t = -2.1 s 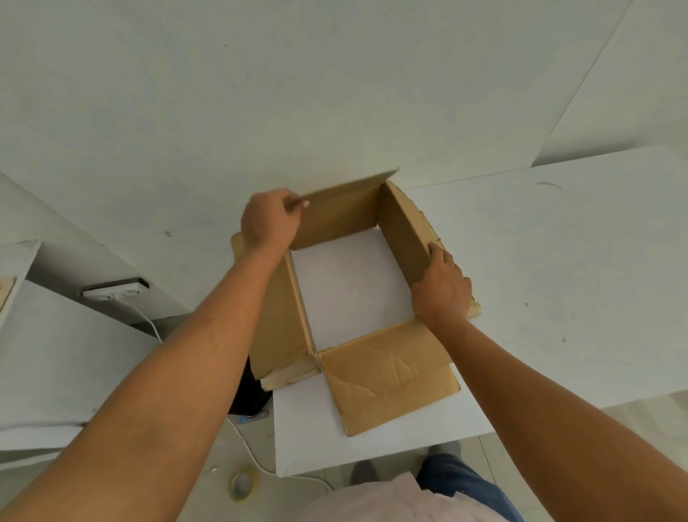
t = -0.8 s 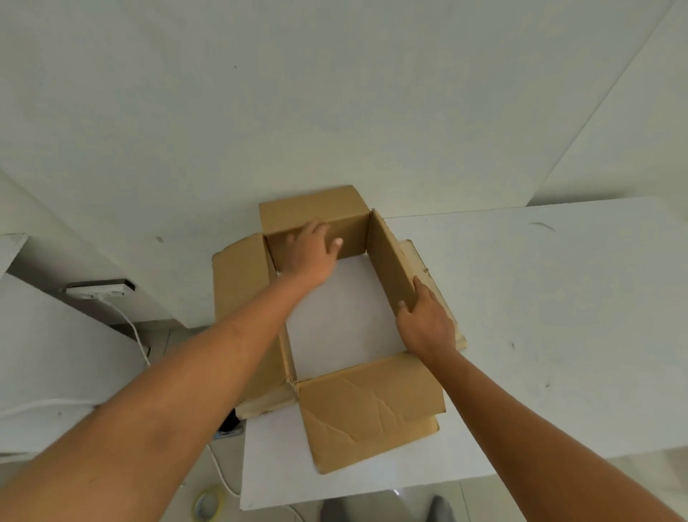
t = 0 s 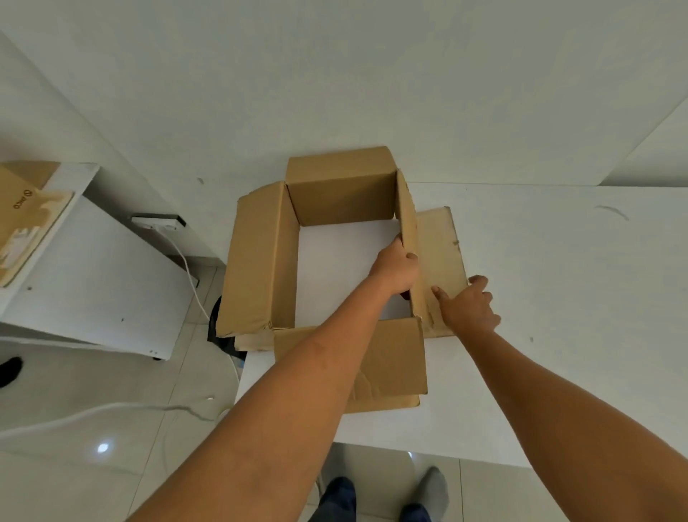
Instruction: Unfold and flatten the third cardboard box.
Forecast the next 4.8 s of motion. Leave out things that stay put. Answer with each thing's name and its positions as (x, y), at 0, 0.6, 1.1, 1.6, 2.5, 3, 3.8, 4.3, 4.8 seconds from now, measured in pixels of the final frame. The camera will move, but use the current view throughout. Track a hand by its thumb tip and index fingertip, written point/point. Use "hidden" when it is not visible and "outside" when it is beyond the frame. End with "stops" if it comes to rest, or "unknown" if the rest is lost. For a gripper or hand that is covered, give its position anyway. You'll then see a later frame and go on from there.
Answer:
worn brown cardboard box: (344, 274) (399, 282) (481, 280) (455, 301) (429, 310) (428, 314) (424, 313) (417, 310) (416, 290)
left hand: (411, 253)/(414, 239) (450, 208)/(444, 207) (459, 187)/(436, 167) (471, 221)/(407, 183) (359, 285)/(359, 245) (405, 311)/(380, 277) (402, 310)/(381, 279) (390, 280)/(374, 252) (388, 249)/(376, 224)
right hand: (435, 287)/(471, 287) (501, 243)/(507, 253) (598, 198)/(600, 211) (526, 236)/(522, 227) (491, 264)/(504, 251) (478, 301)/(511, 272) (439, 314)/(472, 289) (403, 285)/(429, 259) (400, 254)/(424, 230)

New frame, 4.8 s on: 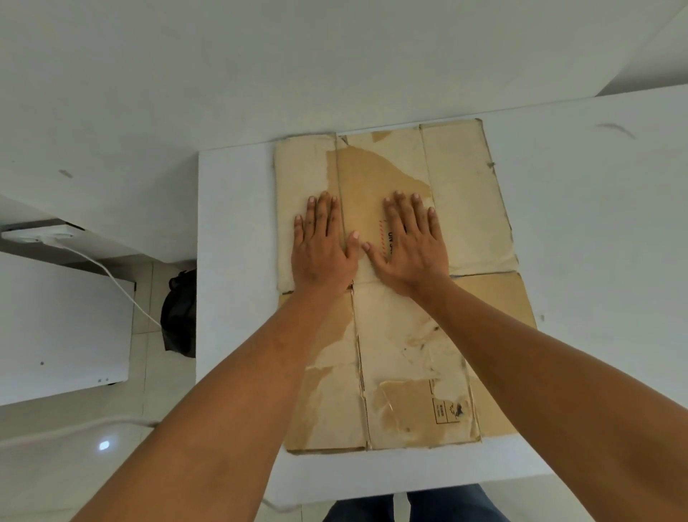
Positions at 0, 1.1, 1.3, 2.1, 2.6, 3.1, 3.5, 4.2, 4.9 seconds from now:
worn brown cardboard box: (396, 280) (400, 285) (401, 283) (404, 284) (401, 307) (567, 335) outside outside outside
left hand: (351, 232)/(329, 200) (365, 293)/(337, 259) (363, 296)/(337, 263) (331, 267)/(278, 281) (310, 264)/(280, 284) (482, 242)/(429, 258) outside outside outside
right hand: (368, 238)/(394, 197) (381, 298)/(410, 254) (395, 323)/(423, 277) (463, 262)/(519, 263) (501, 273)/(516, 292) outside outside outside outside

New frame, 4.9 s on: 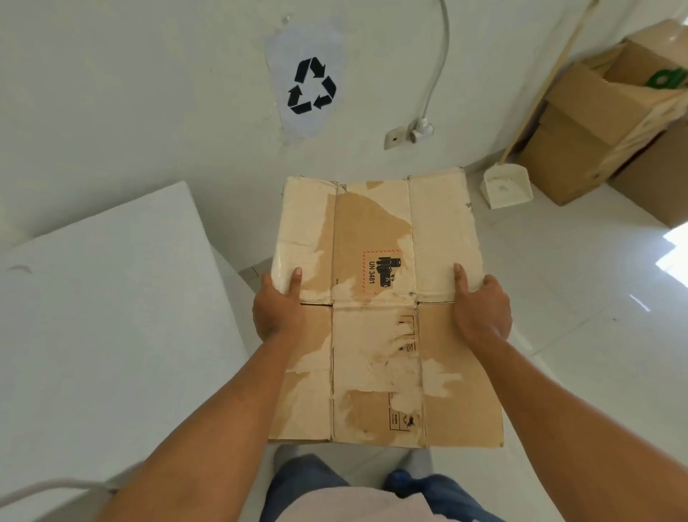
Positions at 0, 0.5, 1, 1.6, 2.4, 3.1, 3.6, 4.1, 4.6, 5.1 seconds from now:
worn brown cardboard box: (374, 306) (385, 280) (375, 256) (374, 277) (367, 294) (363, 283) stops
left hand: (296, 268)/(279, 282) (316, 266)/(302, 284) (318, 258)/(305, 273) (334, 283)/(326, 293) (333, 297)/(326, 307) (327, 288)/(319, 298) (327, 287)/(319, 296) (328, 286)/(320, 294) (356, 285)/(344, 277) (356, 285)/(343, 277)
right hand: (462, 262)/(473, 289) (444, 227)/(456, 248) (411, 208)/(426, 224) (397, 241)/(408, 248) (385, 265)/(395, 268) (382, 257)/(392, 260) (383, 257)/(394, 261) (386, 258)/(396, 262) (372, 280)/(376, 263) (371, 281)/(375, 265)

